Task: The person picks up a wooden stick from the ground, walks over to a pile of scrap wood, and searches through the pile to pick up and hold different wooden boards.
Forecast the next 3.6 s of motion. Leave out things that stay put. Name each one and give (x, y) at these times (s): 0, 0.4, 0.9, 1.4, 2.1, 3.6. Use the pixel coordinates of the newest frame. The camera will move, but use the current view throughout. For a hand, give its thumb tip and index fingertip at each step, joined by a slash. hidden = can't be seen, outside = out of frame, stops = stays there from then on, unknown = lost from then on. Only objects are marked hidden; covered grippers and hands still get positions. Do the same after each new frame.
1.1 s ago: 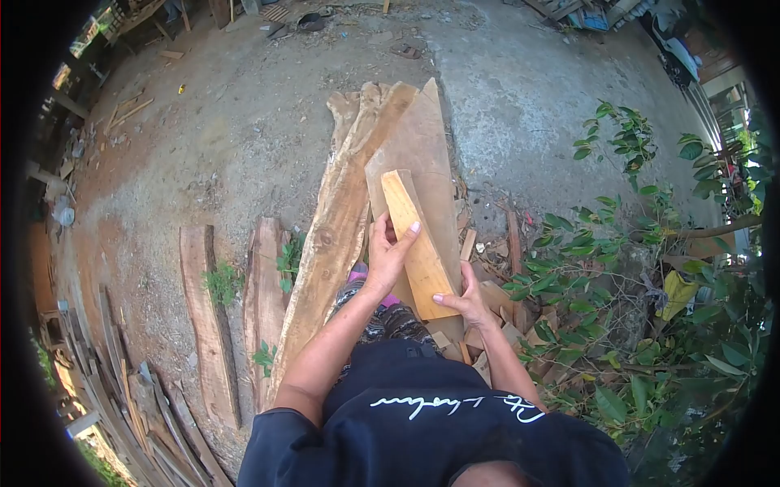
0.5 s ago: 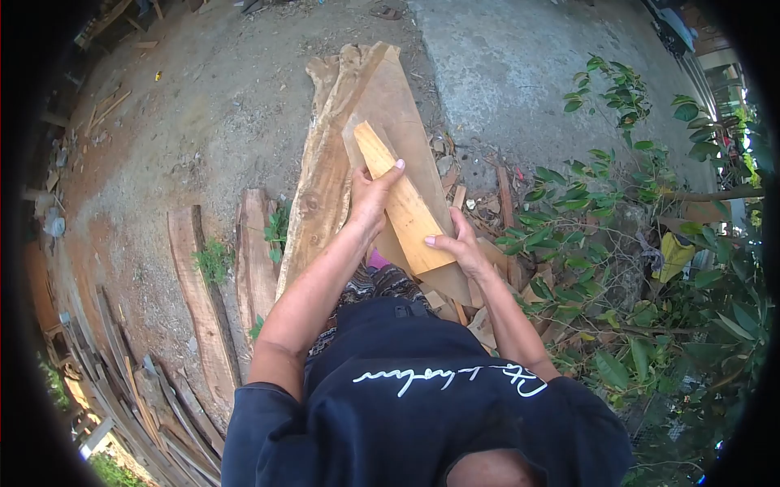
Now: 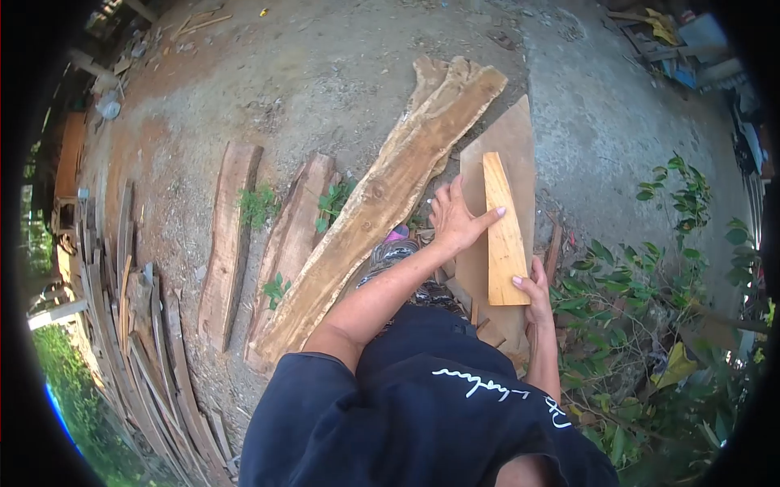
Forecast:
short yellowish wood block: (505, 231) (458, 231) (417, 185) (251, 111) (196, 70) (329, 86)
wide pointed brown board: (511, 170) (456, 174) (416, 125) (245, 81) (189, 50) (353, 83)
left hand: (500, 214)/(459, 180) (452, 211)/(413, 199) (407, 162)/(399, 161) (238, 105)/(250, 114) (179, 70)/(173, 76) unknown
right hand: (516, 280)/(518, 255) (482, 271)/(488, 244) (440, 226)/(453, 195) (256, 119)/(275, 99) (209, 78)/(222, 66) (324, 80)/(331, 103)

